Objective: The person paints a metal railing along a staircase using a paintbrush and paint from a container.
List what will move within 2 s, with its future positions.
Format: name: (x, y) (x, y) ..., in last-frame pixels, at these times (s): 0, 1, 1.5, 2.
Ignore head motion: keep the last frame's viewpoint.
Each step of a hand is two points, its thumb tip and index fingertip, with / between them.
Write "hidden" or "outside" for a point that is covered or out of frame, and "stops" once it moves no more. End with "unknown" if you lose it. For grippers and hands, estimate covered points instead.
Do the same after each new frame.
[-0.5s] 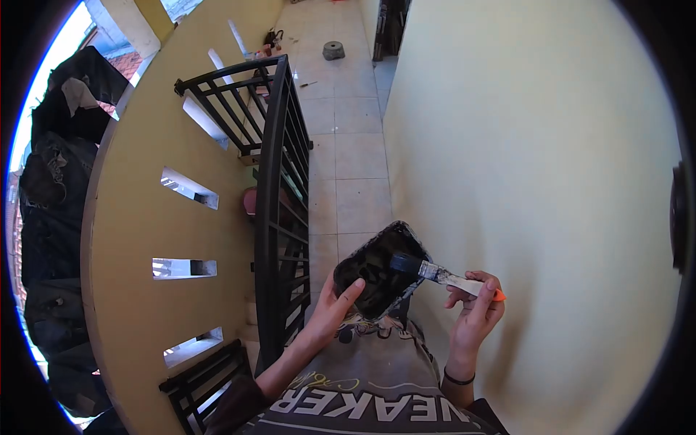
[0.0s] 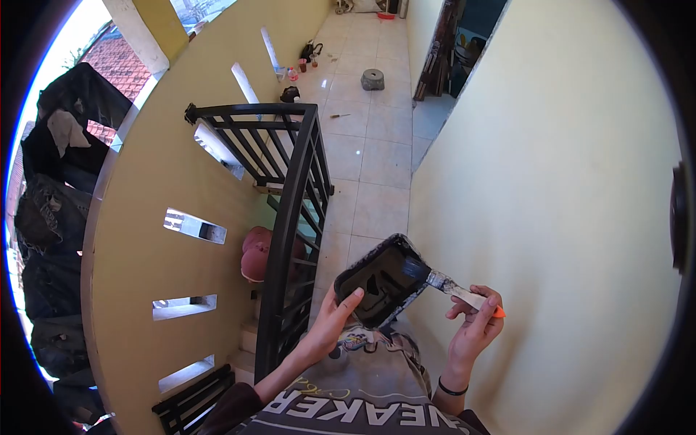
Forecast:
black rectangular paint tray: (382, 282) (331, 13) (292, 11) (278, 17)
paintbrush with orange-tipped handle: (452, 288) (339, 21) (300, 13) (287, 15)
left hand: (359, 289)/(358, 276) (318, 16)/(322, 19) (286, 11)/(287, 13) (273, 13)/(273, 19)
right hand: (495, 297)/(473, 289) (348, 2)/outside outside outside

